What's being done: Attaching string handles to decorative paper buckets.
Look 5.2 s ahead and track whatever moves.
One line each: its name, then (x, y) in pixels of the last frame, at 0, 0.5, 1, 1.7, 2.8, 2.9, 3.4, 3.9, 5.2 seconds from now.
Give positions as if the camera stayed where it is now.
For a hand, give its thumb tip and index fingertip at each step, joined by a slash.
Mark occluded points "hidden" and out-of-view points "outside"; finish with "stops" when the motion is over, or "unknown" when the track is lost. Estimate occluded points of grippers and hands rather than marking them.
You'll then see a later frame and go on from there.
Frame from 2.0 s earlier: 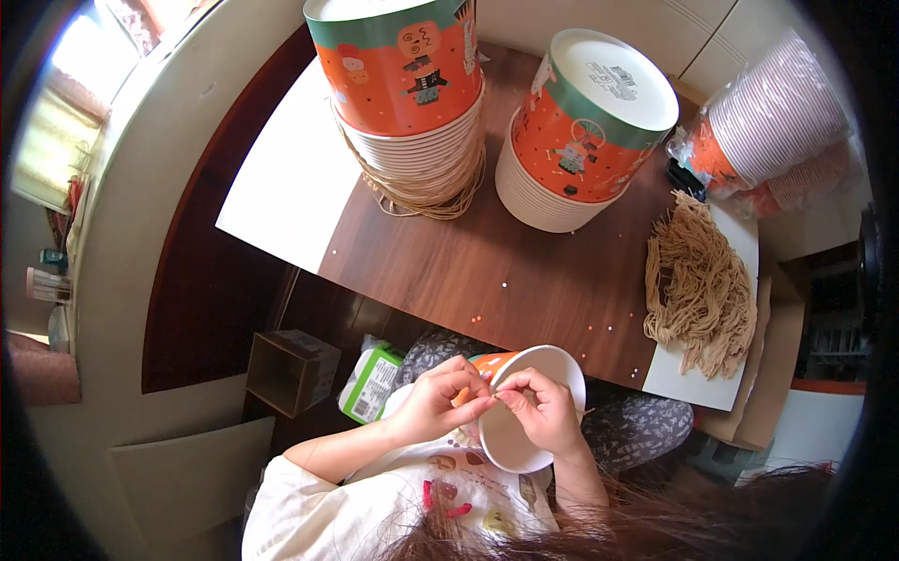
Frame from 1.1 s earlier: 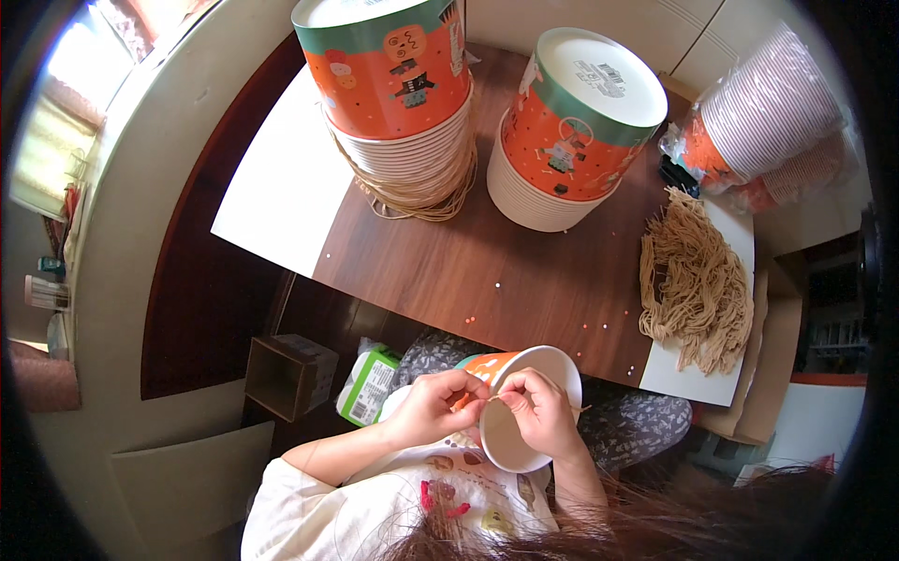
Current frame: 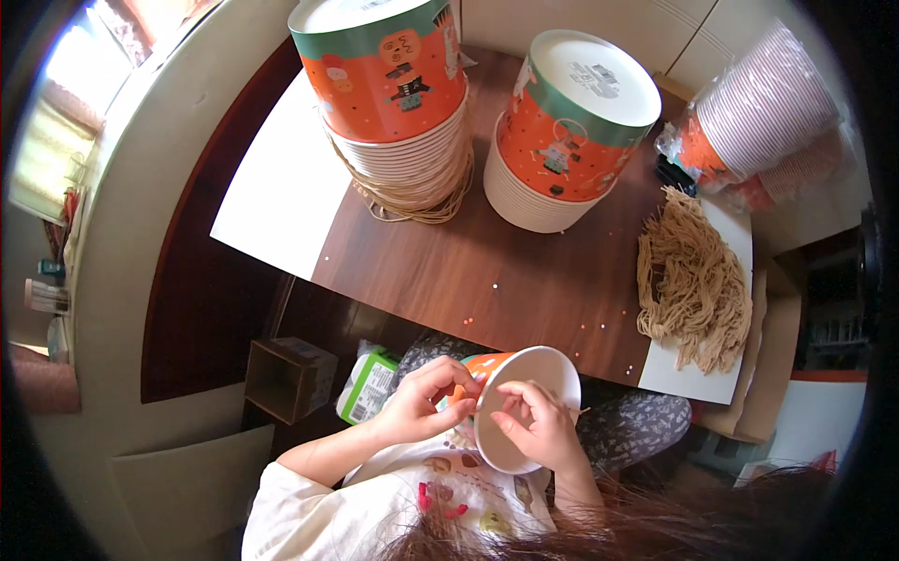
orange and green paper bucket: (520, 404) (521, 403) (521, 402) (520, 401) (519, 401) (519, 398) (498, 405) (504, 329) (495, 315)
tan string: (492, 394) (498, 406) (499, 413) (494, 409) (492, 408) (490, 407) (492, 410) (491, 413) (495, 405)
left hand: (471, 403)/(470, 392) (470, 405)/(474, 393) (491, 418)/(496, 405) (480, 418)/(484, 406) (487, 431)/(467, 410) (492, 430)/(466, 417) (450, 387)/(432, 393) (472, 389)/(456, 396) (479, 399)/(468, 397)
right hand: (493, 420)/(501, 389) (500, 416)/(502, 408) (507, 411)/(513, 405) (500, 406)/(508, 401) (504, 402)/(512, 398) (504, 404)/(511, 400) (523, 450)/(534, 440) (500, 453)/(505, 416) (496, 416)/(503, 405)

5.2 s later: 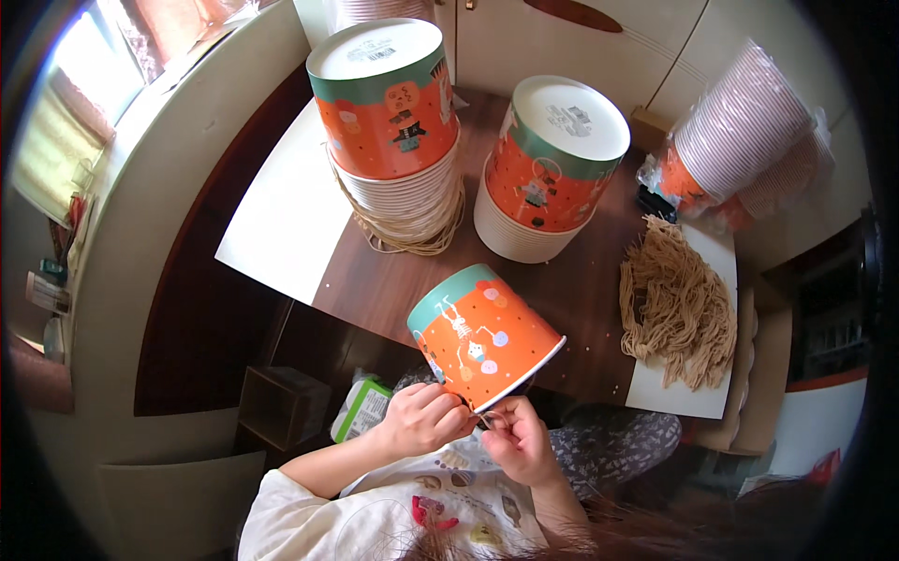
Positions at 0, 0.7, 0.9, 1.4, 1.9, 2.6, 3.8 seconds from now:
orange and green paper bucket: (483, 337) (495, 338) (509, 340) (512, 345) (515, 340) (344, 18) (399, 66)
tan string: (485, 421) (482, 418) (482, 418) (480, 420) (478, 424) (477, 183) (342, 204)
left hand: (469, 415)/(458, 413) (473, 418)/(457, 415) (474, 417)/(458, 416) (473, 421)/(460, 415) (458, 396)/(442, 398) (249, 88)/(234, 107) (322, 127)/(337, 124)
right hand: (485, 430)/(492, 421) (485, 419)/(484, 413) (486, 418)/(485, 412) (482, 419)/(483, 413) (477, 457)/(489, 431) (443, 274)/(420, 256) (370, 220)/(367, 215)

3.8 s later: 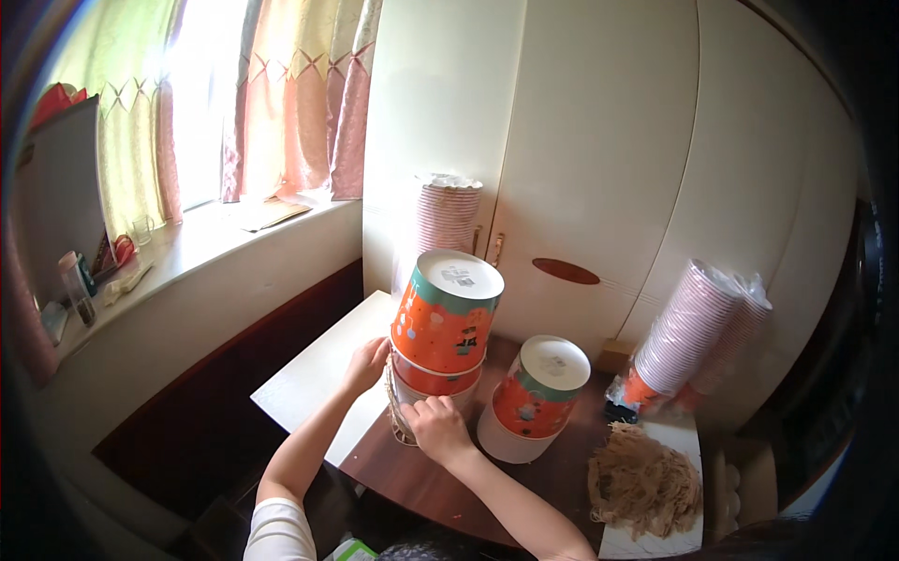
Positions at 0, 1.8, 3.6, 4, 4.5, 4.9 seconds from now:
orange and green paper bucket: (445, 311) (446, 335) (456, 342) stops
orange and green paper bucket: (542, 386) (542, 386) (658, 331) (539, 558) outside outside
left hand: (386, 341)/(393, 341) (456, 347)/(446, 323) (592, 327)/(583, 318) (479, 522)/(492, 526) (448, 538)/(459, 533) (462, 546)/(471, 532)

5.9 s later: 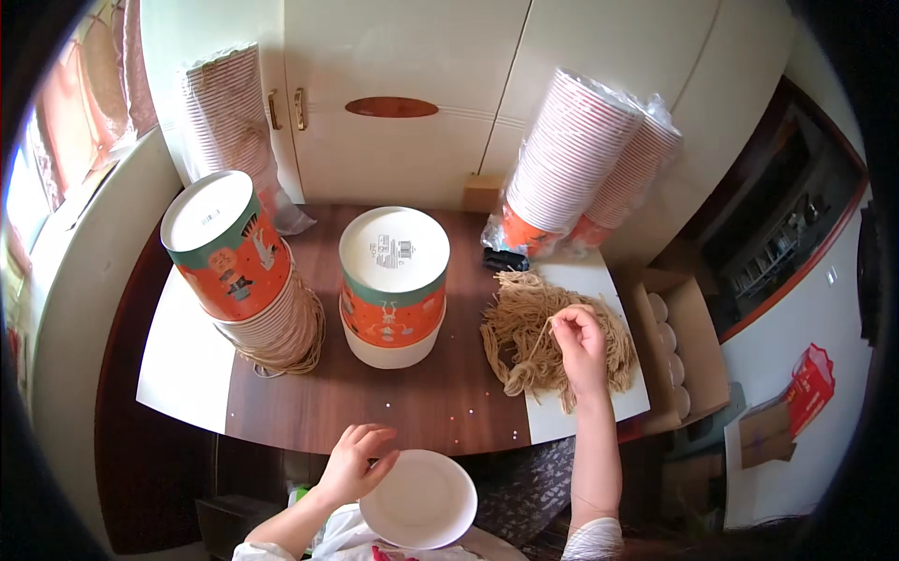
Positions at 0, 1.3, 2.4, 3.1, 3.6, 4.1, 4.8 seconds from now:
tan string: (541, 339) (490, 449) (488, 450) (487, 449) (487, 449) (489, 448) (441, 438)
left hand: (394, 456)/(390, 434) (416, 459)/(423, 449) (407, 463)/(414, 454) (406, 463)/(414, 455) (412, 450)/(414, 450) (414, 438)/(414, 445) (439, 440)/(435, 447)
right hand: (550, 323)/(550, 325) (421, 506)/(416, 499) (422, 472)/(413, 473) (421, 468)/(413, 470) (419, 465)/(412, 468) (416, 477)/(403, 477) (452, 426)/(445, 414)

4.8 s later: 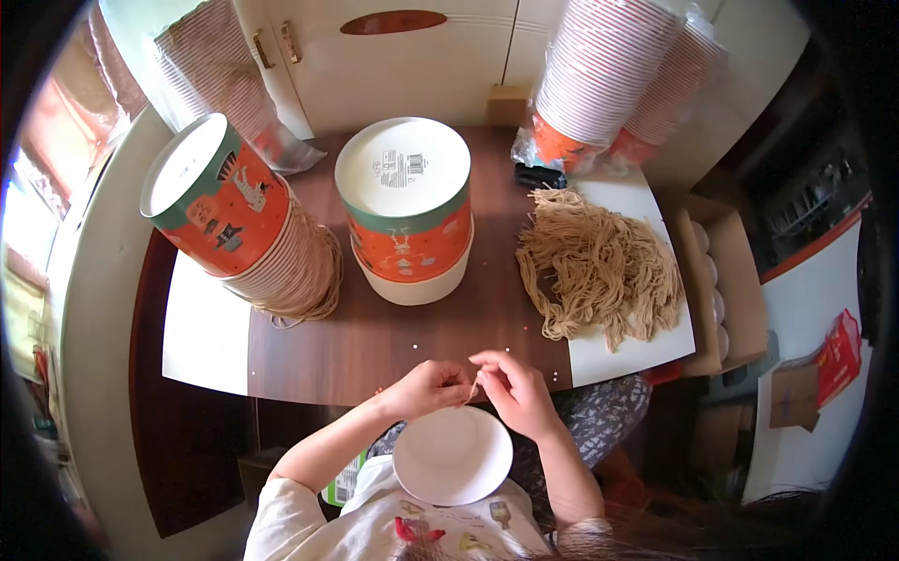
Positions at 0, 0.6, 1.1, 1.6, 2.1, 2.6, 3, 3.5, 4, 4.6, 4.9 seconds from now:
tan string: (473, 386) (469, 363) (468, 365) (470, 377) (465, 374) stops
left hand: (471, 387)/(467, 394) (456, 376)/(461, 387) (454, 377)/(455, 385) (453, 388)/(451, 386) (460, 387)/(454, 384) (456, 408)/(451, 401) (451, 401)/(451, 395) (451, 397)/(451, 390) (454, 397)/(456, 393) (455, 395)/(454, 385) (456, 399)/(458, 382)
right hand: (485, 373)/(477, 359) (468, 389)/(472, 388) (471, 394)/(476, 393) (443, 422)/(448, 419) (458, 396)/(468, 387) (461, 395)/(468, 387) stops

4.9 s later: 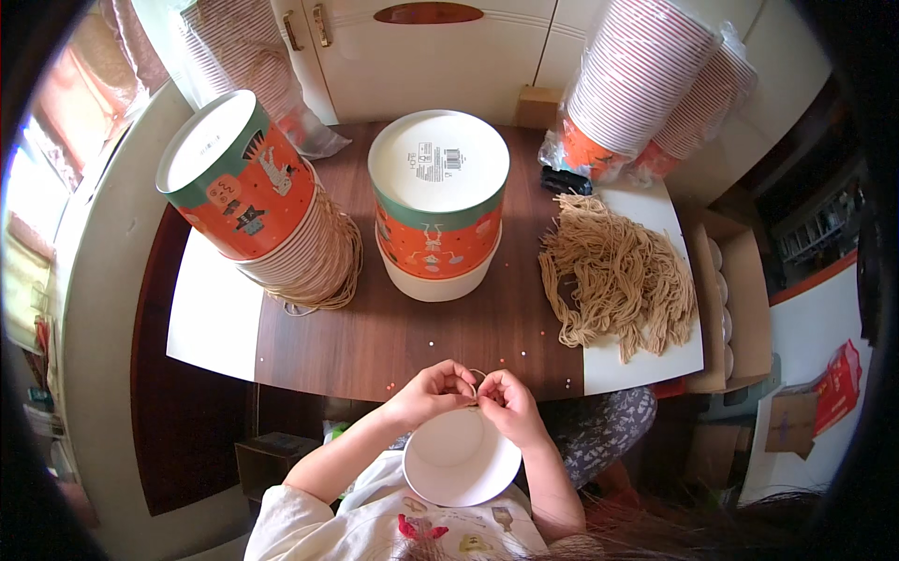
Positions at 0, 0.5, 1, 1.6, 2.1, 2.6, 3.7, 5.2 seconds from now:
left hand: (468, 399)/(472, 383) (466, 394)/(470, 378) (468, 393)/(468, 374) (469, 394)/(471, 384) (468, 391)/(470, 383) (467, 387)/(468, 380) stops
right hand: (478, 400)/(481, 391) (476, 403)/(482, 399) (480, 399)/(484, 398) (486, 393)/(492, 386) (481, 395)/(485, 386) (479, 390)/(485, 383) (482, 386)/(487, 381) (475, 382)/(473, 367)

